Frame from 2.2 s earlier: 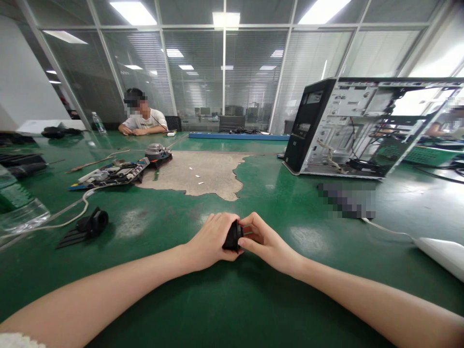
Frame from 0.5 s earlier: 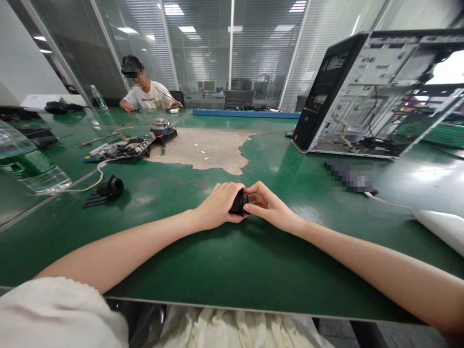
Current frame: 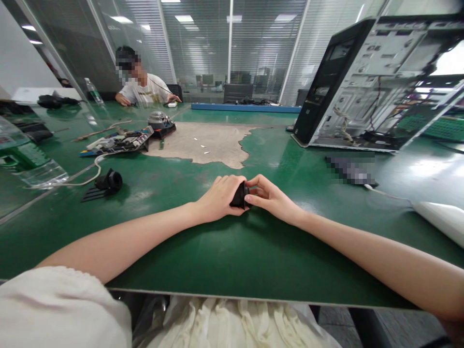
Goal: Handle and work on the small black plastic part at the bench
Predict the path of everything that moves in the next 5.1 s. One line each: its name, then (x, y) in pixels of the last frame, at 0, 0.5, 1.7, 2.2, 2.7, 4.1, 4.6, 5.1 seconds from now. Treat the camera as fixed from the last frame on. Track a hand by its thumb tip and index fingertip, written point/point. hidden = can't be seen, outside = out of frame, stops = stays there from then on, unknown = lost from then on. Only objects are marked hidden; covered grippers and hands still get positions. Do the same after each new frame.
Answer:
right hand: (246, 199)/(249, 190) (247, 194)/(248, 188) (251, 198)/(253, 187) (251, 198)/(253, 187) (251, 198)/(253, 187) (250, 192)/(251, 185) stops

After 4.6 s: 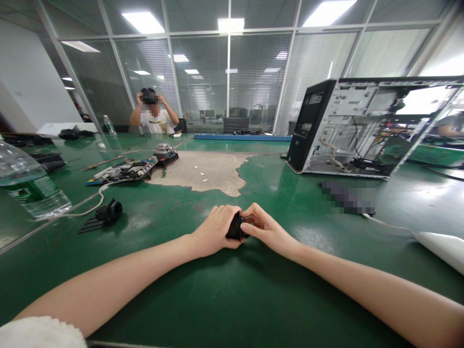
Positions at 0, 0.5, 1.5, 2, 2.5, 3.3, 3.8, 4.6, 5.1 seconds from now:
right hand: (242, 225)/(246, 220) (243, 226)/(245, 220) (243, 227)/(246, 221) (243, 229)/(245, 221) (242, 230)/(246, 222) (242, 227)/(244, 218) (242, 226)/(245, 220) (242, 234)/(244, 220) (242, 235)/(244, 220)

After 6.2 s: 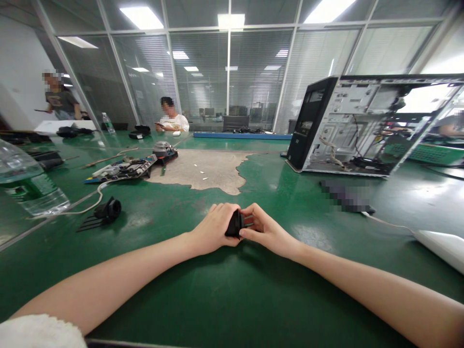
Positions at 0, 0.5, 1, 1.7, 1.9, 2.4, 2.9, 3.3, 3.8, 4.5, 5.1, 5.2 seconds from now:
right hand: (241, 232)/(242, 219) (242, 224)/(242, 215) (242, 225)/(244, 217) (241, 227)/(242, 218) (242, 229)/(245, 220) (242, 228)/(243, 219) (242, 228)/(242, 218) (242, 223)/(244, 216) (243, 225)/(244, 218) (242, 228)/(241, 217) stops

